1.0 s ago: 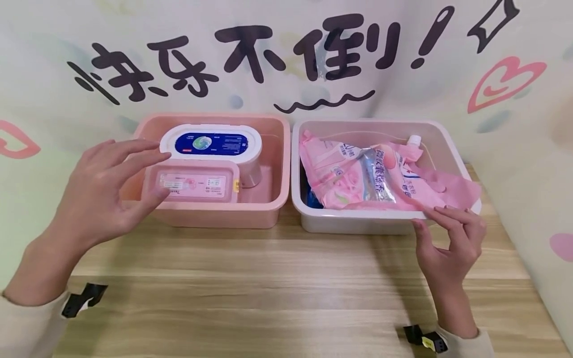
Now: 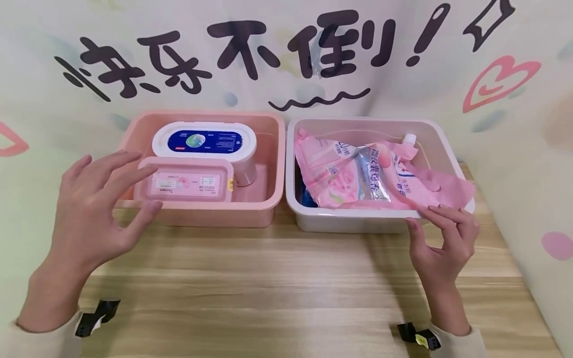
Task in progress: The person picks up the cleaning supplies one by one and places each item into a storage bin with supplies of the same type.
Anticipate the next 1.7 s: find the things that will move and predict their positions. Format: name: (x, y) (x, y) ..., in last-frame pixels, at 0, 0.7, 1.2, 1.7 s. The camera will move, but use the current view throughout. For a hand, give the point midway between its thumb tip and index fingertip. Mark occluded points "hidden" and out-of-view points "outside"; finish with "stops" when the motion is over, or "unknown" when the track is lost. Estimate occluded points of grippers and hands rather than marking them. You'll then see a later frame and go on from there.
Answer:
left hand: (154, 184) (149, 194) (143, 199) (128, 215)

